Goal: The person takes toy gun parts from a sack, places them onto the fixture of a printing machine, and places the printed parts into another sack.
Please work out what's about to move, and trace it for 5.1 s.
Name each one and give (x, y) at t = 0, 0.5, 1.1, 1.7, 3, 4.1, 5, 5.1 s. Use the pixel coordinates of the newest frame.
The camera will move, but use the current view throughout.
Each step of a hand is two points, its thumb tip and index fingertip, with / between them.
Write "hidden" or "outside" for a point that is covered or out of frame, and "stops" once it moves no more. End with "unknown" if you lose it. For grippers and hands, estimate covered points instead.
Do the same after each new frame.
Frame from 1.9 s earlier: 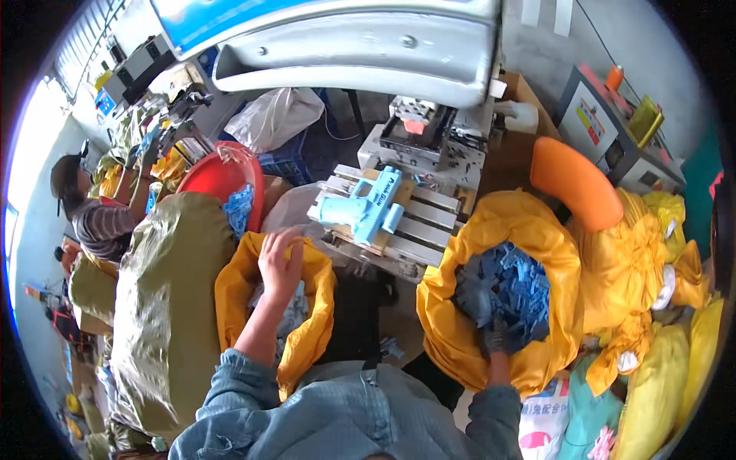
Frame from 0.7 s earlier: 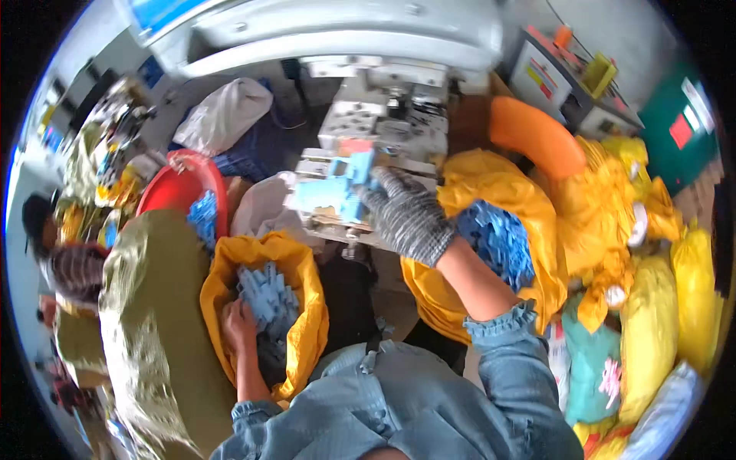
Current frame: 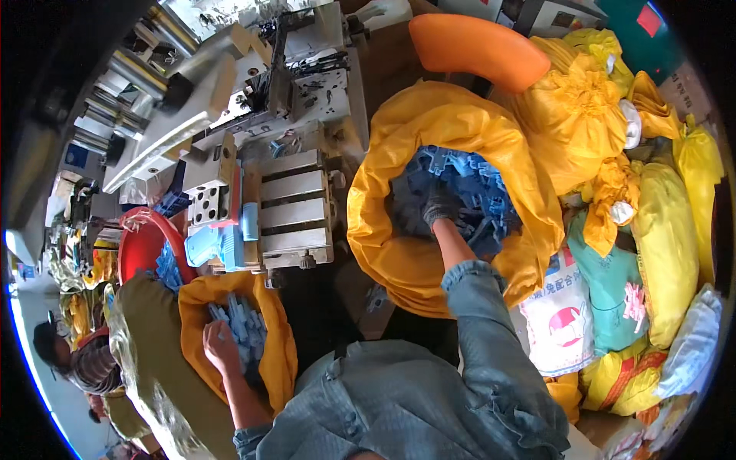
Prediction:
light blue toy gun: (228, 236) (228, 236) (228, 236) (203, 210) (249, 302) (249, 302) hidden hidden
light blue toy gun: hidden hidden hidden (386, 215) (226, 223) (226, 223) (242, 209) (241, 210)
light blue toy gun: hidden hidden hidden hidden hidden (477, 238) (414, 275) (414, 277)
left hand: (221, 325)/(221, 324) (236, 312)/(235, 312) (228, 313)/(227, 312) (178, 215)/(181, 214) (243, 308)/(243, 309) (244, 312)/(243, 313) (209, 226)/(203, 215) (208, 222)/(205, 213)
right hand: (425, 195)/(430, 182) (453, 216)/(466, 198) (468, 205)/(488, 196) (384, 267)/(390, 190) (467, 159)/(481, 142) (491, 236)/(498, 225) (418, 292)/(435, 274) (418, 293)/(433, 274)

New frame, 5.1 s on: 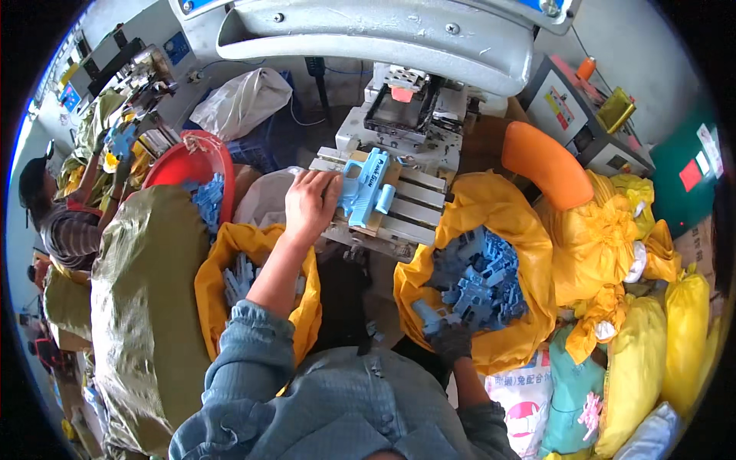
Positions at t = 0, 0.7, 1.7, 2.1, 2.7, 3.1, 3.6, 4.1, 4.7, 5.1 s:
light blue toy gun: (363, 190) (278, 281) hidden hidden hidden hidden hidden hidden hidden hidden
light blue toy gun: (432, 319) (445, 312) (475, 307) (407, 237) (354, 190) (354, 190) (354, 190) (354, 190) (354, 190) (367, 185)
light blue toy gun: hidden hidden hidden hidden hidden hidden (454, 314) (437, 320) (439, 314) (501, 241)
open yellow woven sack: (258, 294) (267, 305) (264, 288) (251, 290) (255, 282) (260, 283) (267, 280) (251, 291) (257, 296) (255, 288)
left hand: (336, 180)/(335, 173) (237, 255)/(229, 241) (238, 224)/(239, 209) (216, 259)/(207, 255) (255, 268)/(254, 263) (273, 281)/(274, 277) (285, 283)/(286, 279) (295, 298)/(289, 283) (238, 291)/(232, 282) (343, 182)/(337, 174)
right hand: (429, 333)/(444, 324) (452, 325)/(456, 317) (473, 331)/(475, 322) (431, 275)/(440, 238) (482, 230)/(488, 213) (481, 295)/(487, 289) (460, 312)/(477, 300) (450, 332)/(452, 318) (446, 329)/(453, 312) (497, 276)/(499, 255)

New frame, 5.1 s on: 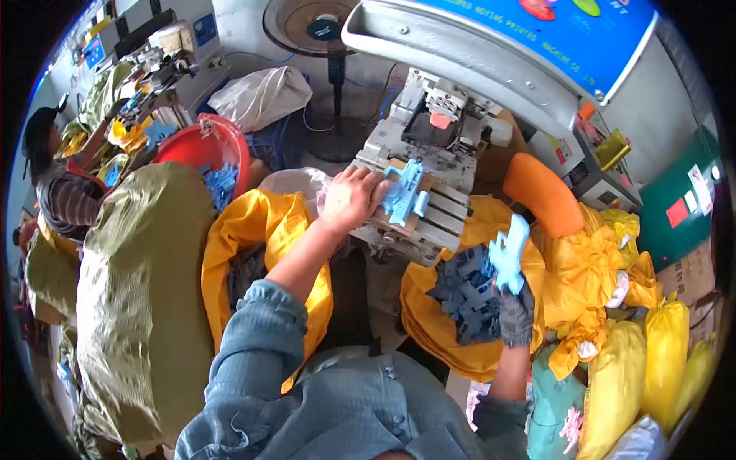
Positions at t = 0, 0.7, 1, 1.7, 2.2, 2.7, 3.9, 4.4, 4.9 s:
light blue toy gun: (400, 191) (258, 289) hidden hidden hidden hidden hidden hidden hidden
light blue toy gun: (508, 253) (382, 189) (387, 196) (387, 196) (387, 196) (401, 195) (260, 295) hidden hidden
light blue toy gun: hidden hidden hidden (439, 324) (440, 318) (503, 285) (387, 192) stops
left hand: (380, 184)/(374, 177) (234, 293)/(231, 287) (239, 286)/(235, 282) (273, 281)/(271, 281) (291, 255)/(289, 255) (378, 187)/(377, 179) (250, 262)/(245, 264) (289, 263)/(287, 262) (433, 316)/(434, 311)
right hand: (504, 283)/(504, 266) (399, 205)/(403, 190) (458, 275)/(466, 265) (454, 319)/(465, 315) (440, 340)/(447, 325) (511, 308)/(505, 298) (444, 293)/(450, 280) (465, 314)/(464, 310) (469, 296)/(464, 288)

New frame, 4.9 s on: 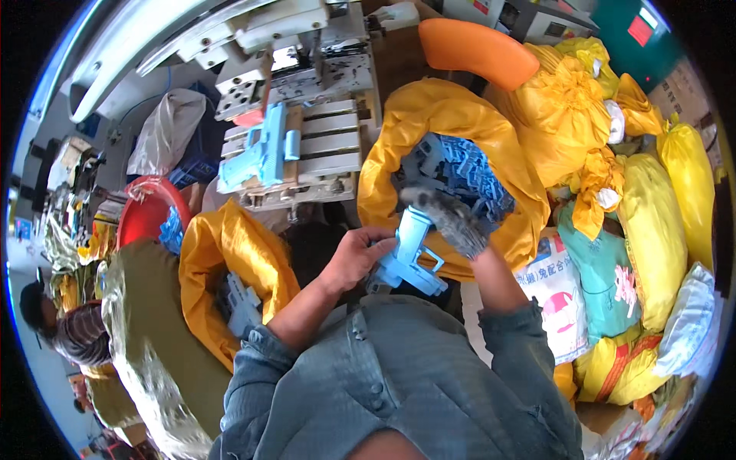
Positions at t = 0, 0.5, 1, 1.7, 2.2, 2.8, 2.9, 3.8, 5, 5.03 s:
light blue toy gun: (262, 153) (262, 153) (273, 151) (236, 303) (236, 303) hidden hidden hidden hidden hidden
light blue toy gun: (408, 255) (402, 221) (448, 157) (257, 149) (261, 157) stops
light blue toy gun: hidden hidden hidden hidden hidden (428, 192) (421, 210) (382, 229) (257, 157) (257, 157)
left hand: (393, 245)/(394, 238) (394, 234)/(396, 227) (245, 168)/(243, 159) (205, 299)/(213, 306) (209, 303)/(206, 303) (276, 262)/(275, 253) (328, 256)/(321, 230) (283, 242)/(286, 233) (203, 305)/(200, 306) (199, 306)/(195, 308)
right hand: (422, 203)/(416, 195) (416, 261)/(423, 225) (470, 193)/(463, 172) (298, 158)/(278, 141) (417, 144)/(416, 134) (429, 213)/(430, 202) (430, 222)/(425, 209) (418, 242)/(415, 214) (337, 199)/(329, 172) (352, 211)/(347, 184)

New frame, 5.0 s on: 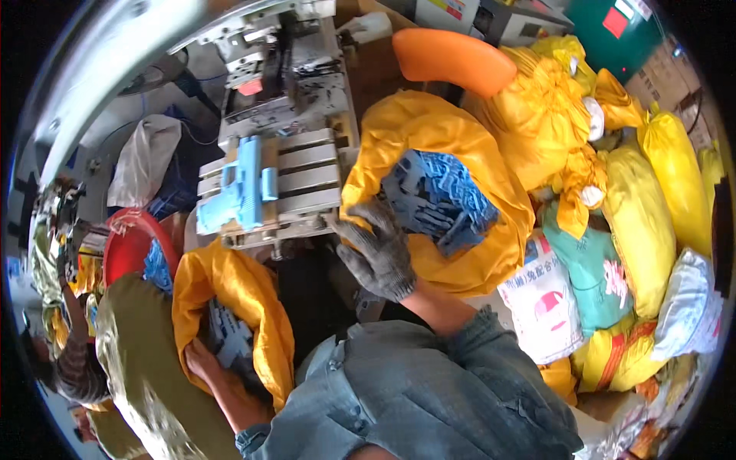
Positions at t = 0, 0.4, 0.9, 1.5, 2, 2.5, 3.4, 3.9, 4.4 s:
light blue toy gun: (239, 191) (239, 191) (239, 191) (239, 191) (239, 191) (253, 178) (232, 332) hidden hidden
light blue toy gun: hidden hidden (415, 222) (380, 261) (423, 226) (340, 151) (244, 195) stops
left hand: (193, 338)/(190, 340) (217, 324)/(213, 325) (338, 302)/(327, 273) (374, 258)/(373, 238) (255, 258)/(255, 251) (217, 175)/(218, 190) (198, 324)/(201, 330) (224, 317)/(225, 319) (405, 285)/(401, 252)
right hand: (343, 247)/(337, 221) (410, 219)/(414, 209) (439, 217)/(437, 208) (398, 294)/(399, 261) (435, 261)/(431, 250) (367, 194)/(364, 154) (389, 205)/(389, 188) (408, 186)/(427, 167) (404, 277)/(407, 251)

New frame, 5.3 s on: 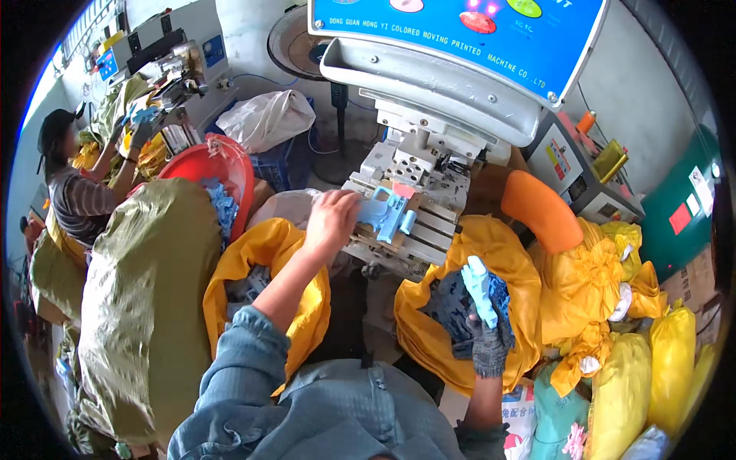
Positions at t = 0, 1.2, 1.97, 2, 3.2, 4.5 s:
light blue toy gun: (386, 214) (245, 302) hidden hidden hidden hidden
light blue toy gun: (480, 292) (384, 209) (384, 209) (384, 209) (384, 209) (385, 199)
light blue toy gun: hidden hidden hidden hidden (431, 351) (453, 211)
open yellow woven sack: (267, 297) (246, 296) (266, 291) stops
left hand: (356, 207)/(359, 196) (204, 245)/(194, 234) (402, 332)/(409, 328) (403, 333)/(409, 329) (429, 319)/(427, 334) (367, 178)/(359, 180)
right hand: (487, 315)/(487, 299) (451, 297)/(459, 283) (449, 313)/(457, 299) (449, 310)/(456, 296) (456, 349)/(457, 340) (461, 246)/(464, 230)

